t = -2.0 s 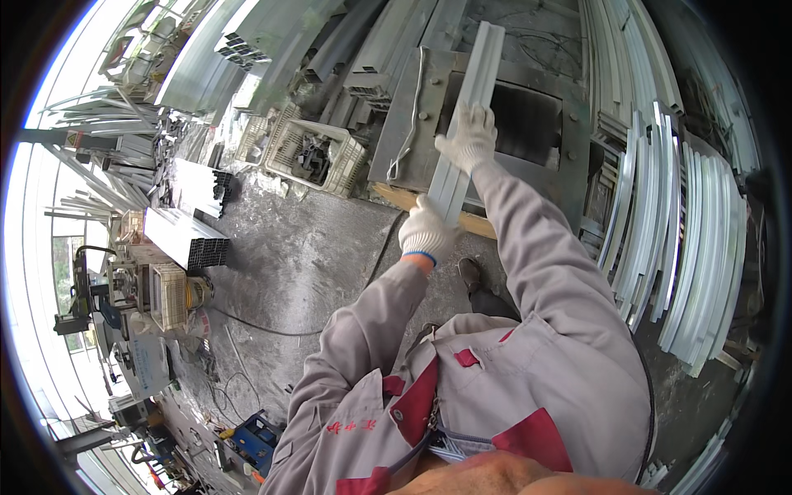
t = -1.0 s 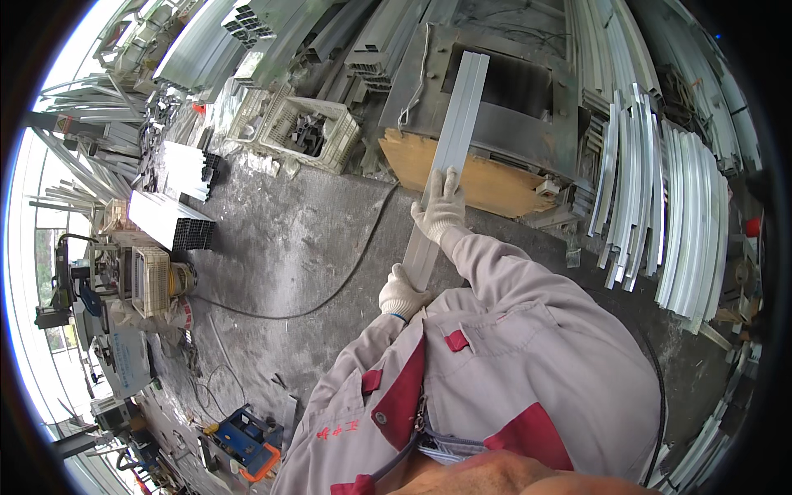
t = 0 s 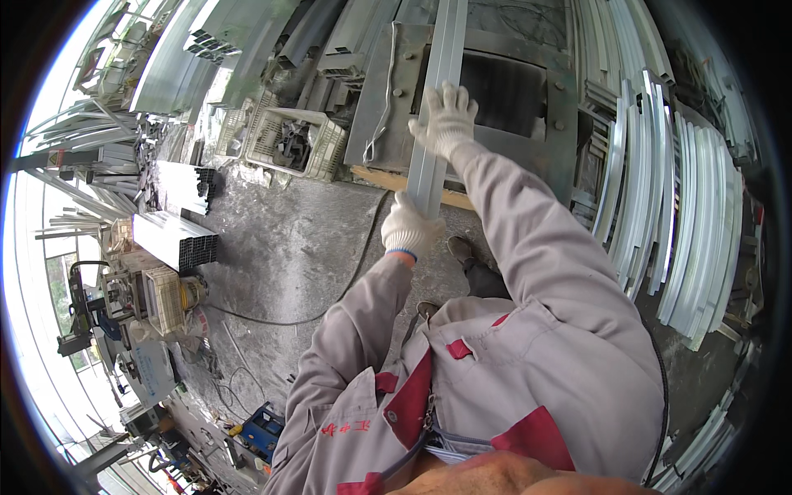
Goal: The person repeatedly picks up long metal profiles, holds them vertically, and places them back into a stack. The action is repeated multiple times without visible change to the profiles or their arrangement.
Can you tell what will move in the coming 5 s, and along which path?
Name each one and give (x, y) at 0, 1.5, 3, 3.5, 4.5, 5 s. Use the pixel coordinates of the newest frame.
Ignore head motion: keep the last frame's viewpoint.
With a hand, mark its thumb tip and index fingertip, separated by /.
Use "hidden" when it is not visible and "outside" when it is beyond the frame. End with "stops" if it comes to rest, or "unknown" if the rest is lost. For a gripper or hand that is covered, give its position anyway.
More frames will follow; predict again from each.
long grooved aluminium profile: (438, 105) (420, 216) (447, 126) (425, 186) (410, 223) (420, 210)
left hand: (438, 222)/(402, 203) (416, 337)/(386, 316) (439, 260)/(405, 236) (416, 317)/(383, 288) (400, 340)/(372, 316) (401, 340)/(382, 319)
right hand: (415, 123)/(432, 87) (392, 272)/(404, 234) (418, 166)/(435, 129) (393, 233)/(413, 192) (397, 258)/(419, 218) (421, 249)/(403, 240)

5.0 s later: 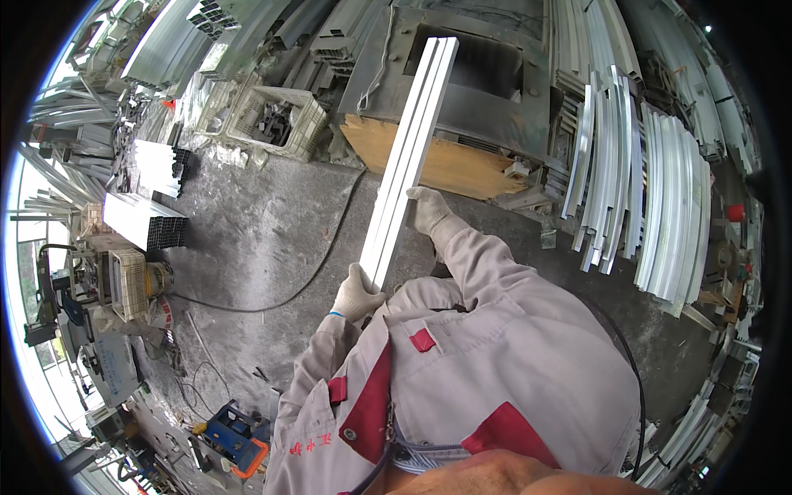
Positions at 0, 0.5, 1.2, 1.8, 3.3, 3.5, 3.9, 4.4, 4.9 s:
long grooved aluminium profile: (407, 158) (427, 126) (422, 141) (410, 164) (386, 159) (385, 153) (390, 123) stops
left hand: (384, 296)/(363, 275) (408, 238)/(416, 237) (395, 249)/(407, 252) (381, 278)/(390, 279) (358, 284)/(379, 282) (378, 278)/(368, 258) (388, 250)/(353, 232) stops
right hand: (408, 193)/(389, 188) (405, 137)/(441, 128) (397, 153)/(427, 123) (382, 187)/(413, 151) (369, 183)/(401, 143) (377, 163)/(391, 136) (403, 120)/(395, 123) (408, 127)/(400, 132) (401, 127)/(396, 133)

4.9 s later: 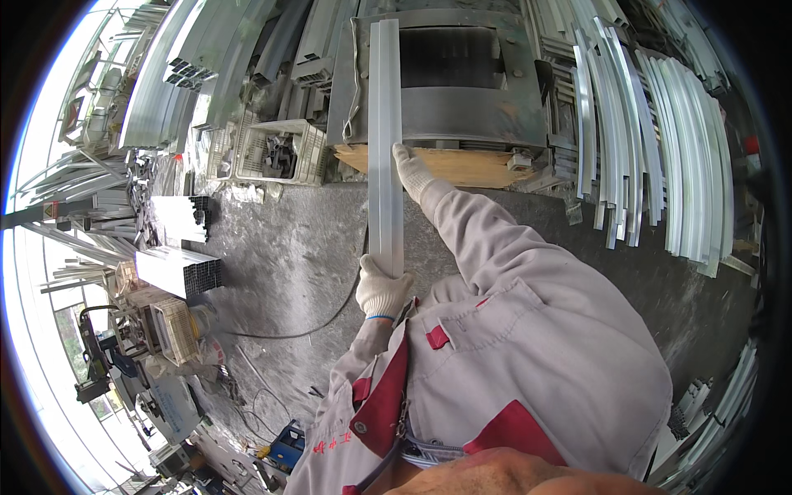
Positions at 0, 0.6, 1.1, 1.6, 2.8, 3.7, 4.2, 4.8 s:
long grooved aluminium profile: (385, 144) (382, 155) (376, 169) (397, 215) (401, 236) (403, 211) (409, 119) (399, 82)
left hand: (407, 275)/(371, 261) (402, 288)/(369, 274) (397, 301)/(364, 287) (406, 336)/(373, 322) (393, 330)/(399, 325) (415, 324)/(410, 310) (420, 222)/(415, 216) (413, 156)/(410, 156)
right hand: (393, 144)/(391, 149) (388, 155)/(386, 161) (385, 173)/(385, 180) (402, 225)/(402, 227) (393, 273)/(405, 265) (396, 249)/(404, 202) (393, 137)/(405, 101) (383, 83)/(394, 54)

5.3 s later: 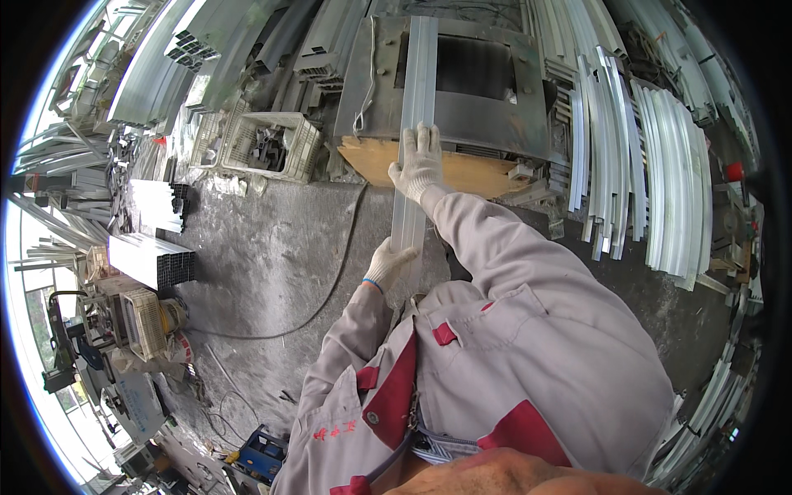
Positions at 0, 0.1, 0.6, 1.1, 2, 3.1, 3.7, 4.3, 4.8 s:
long grooved aluminium profile: (416, 139) (413, 150) (411, 179) (414, 104) (435, 85) (402, 174) (408, 131) (414, 85) (407, 143)
left hand: (417, 249)/(411, 241) (415, 262)/(409, 253) (409, 296)/(403, 286) (416, 209)/(408, 203) (438, 179)/(430, 176) (403, 293)/(395, 284) (412, 255)/(417, 243) (426, 195)/(387, 181) (417, 276)/(383, 264)
right hand: (395, 164)/(412, 129) (393, 178)/(411, 142) (389, 217)/(406, 181) (394, 125)/(408, 96) (417, 98)/(429, 72) (380, 215)/(393, 178) (407, 139)/(418, 109) (395, 90)/(405, 61) (388, 168)/(396, 130)

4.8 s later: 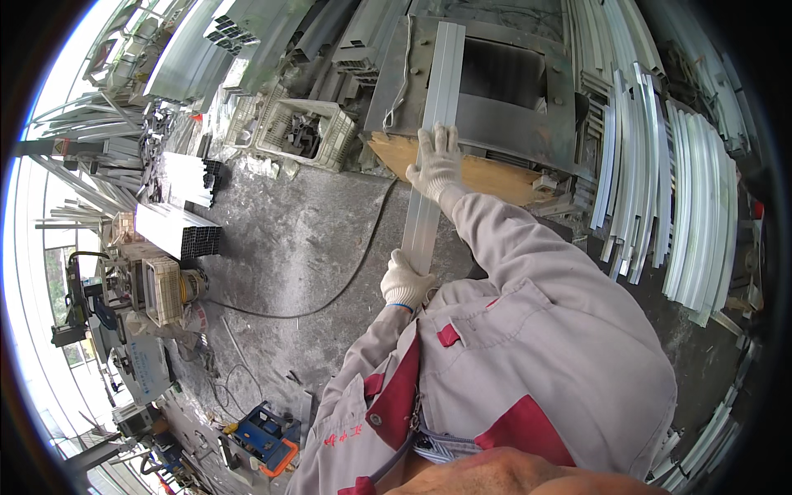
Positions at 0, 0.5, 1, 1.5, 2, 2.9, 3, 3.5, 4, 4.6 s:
long grooved aluminium profile: (434, 144) (435, 180) (447, 128) (442, 158) (447, 173) (447, 149) (449, 123) (459, 68) (456, 115) (448, 160)
left hand: (431, 275)/(400, 259) (422, 312)/(393, 293) (436, 264)/(409, 248) (435, 290)/(407, 273) (438, 301)/(410, 281) (438, 285)/(411, 268) (441, 253)/(413, 235) (458, 162)/(424, 144) (454, 234)/(422, 211) (441, 287)/(412, 265)
right hand: (414, 166)/(425, 130) (409, 215)/(424, 178) (424, 156)/(436, 121) (421, 189)/(432, 153) (423, 199)/(436, 162) (422, 181)/(434, 143) (427, 146)/(438, 111) (441, 64)/(451, 40) (439, 124)/(448, 92) (429, 177)/(438, 140)

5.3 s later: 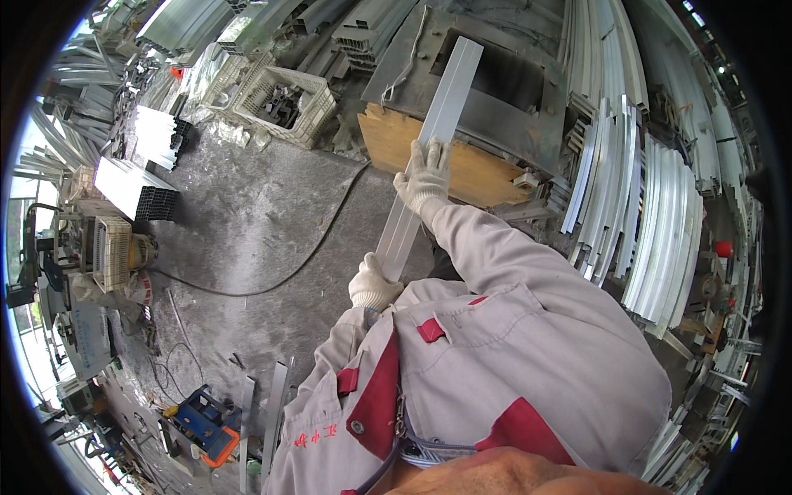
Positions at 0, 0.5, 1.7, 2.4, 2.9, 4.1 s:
long grooved aluminium profile: (428, 156) (429, 138) (448, 113) (427, 157) (420, 172) (429, 144)
left hand: (401, 284)/(372, 259) (399, 268)/(372, 251) (426, 235)/(395, 210) (396, 285)/(369, 262) (388, 299)/(363, 275) (388, 265)/(400, 245)
right hand: (401, 176)/(418, 142) (398, 165)/(416, 131) (426, 126)/(443, 98) (399, 178)/(419, 145) (391, 193)/(411, 160) (415, 135)/(415, 142)

